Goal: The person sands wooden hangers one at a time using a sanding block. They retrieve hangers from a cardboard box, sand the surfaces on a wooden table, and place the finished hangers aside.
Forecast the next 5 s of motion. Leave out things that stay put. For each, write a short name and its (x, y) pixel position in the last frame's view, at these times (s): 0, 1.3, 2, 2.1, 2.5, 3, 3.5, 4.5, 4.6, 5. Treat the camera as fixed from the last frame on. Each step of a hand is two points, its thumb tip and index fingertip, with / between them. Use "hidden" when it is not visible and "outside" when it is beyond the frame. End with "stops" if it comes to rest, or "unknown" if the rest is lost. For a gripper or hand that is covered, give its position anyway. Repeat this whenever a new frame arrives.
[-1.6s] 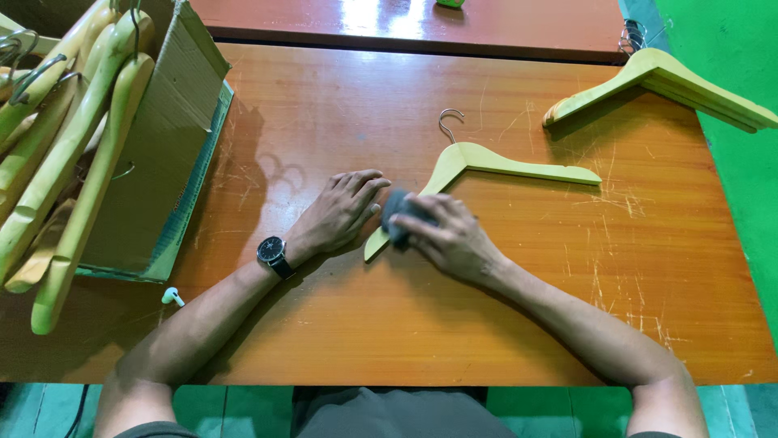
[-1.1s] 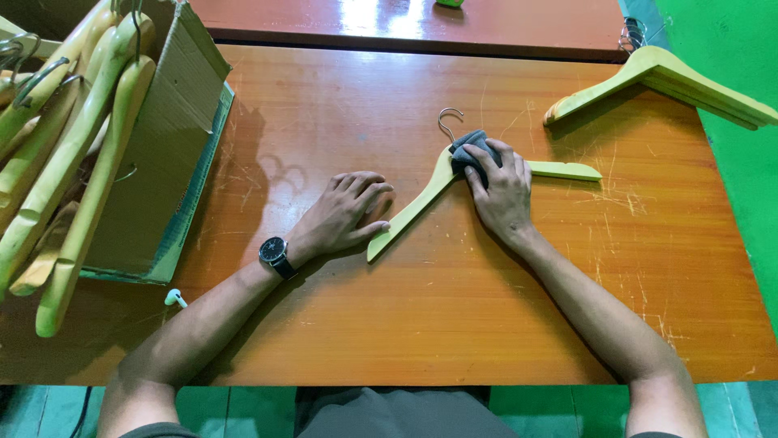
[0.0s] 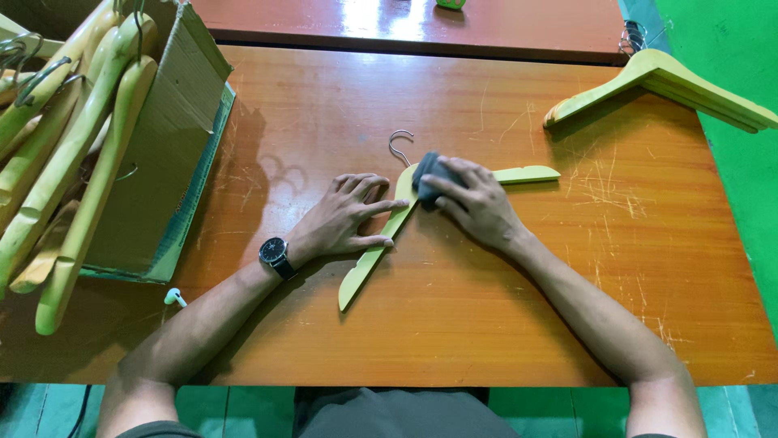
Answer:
dark grey sanding block: (433, 179) (441, 172) (431, 181) (449, 167) (449, 167) (446, 171) (432, 178) (453, 167) (444, 170) (442, 170)
right hand: (441, 198)/(431, 176) (445, 193)/(438, 171) (441, 203)/(430, 179) (450, 188)/(441, 165) (448, 187)/(442, 165) (449, 188)/(440, 167) (441, 199)/(430, 178) (451, 187)/(443, 166) stops

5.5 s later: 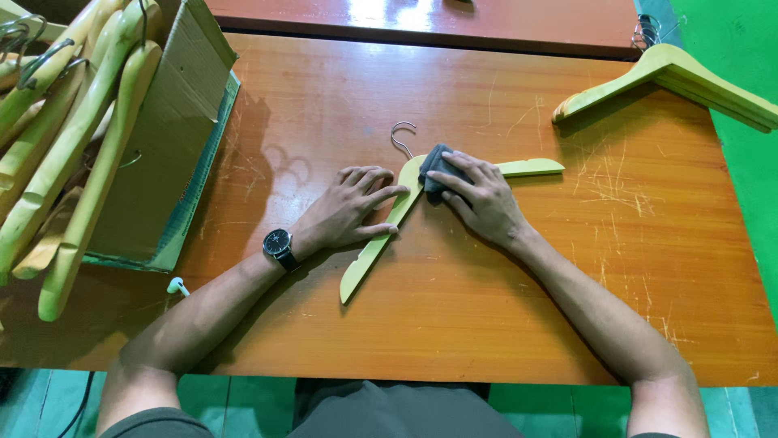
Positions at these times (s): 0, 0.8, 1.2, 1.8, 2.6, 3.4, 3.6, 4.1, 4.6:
dark grey sanding block: (439, 170) (441, 169) (434, 173) (452, 162) (472, 155) (508, 146) (485, 148) (500, 146) (496, 147)
left hand: (400, 236)/(404, 190) (399, 237)/(404, 190) (399, 236)/(405, 190) (397, 237)/(410, 199) (396, 223)/(409, 193) stops
right hand: (448, 191)/(440, 169) (451, 190)/(440, 168) (447, 195)/(435, 174) (450, 186)/(443, 164) (466, 177)/(462, 154) (494, 165)/(499, 138) (484, 169)/(488, 137) (492, 166)/(488, 134) (485, 166)/(480, 136)

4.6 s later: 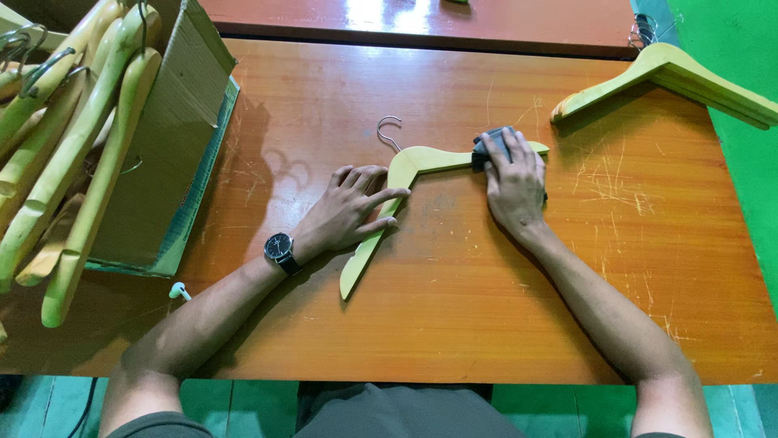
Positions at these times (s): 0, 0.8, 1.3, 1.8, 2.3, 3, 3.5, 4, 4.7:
dark grey sanding block: (492, 148) (483, 148) (460, 156) (485, 147) (478, 148) (479, 149) (478, 150) (468, 151) (461, 158)
right hand: (482, 167)/(477, 137) (477, 170)/(463, 148) (467, 177)/(453, 157) (479, 166)/(468, 141) (475, 171)/(475, 141) (471, 171)/(469, 142) (470, 170)/(466, 145) (464, 176)/(458, 148) (462, 180)/(454, 156)

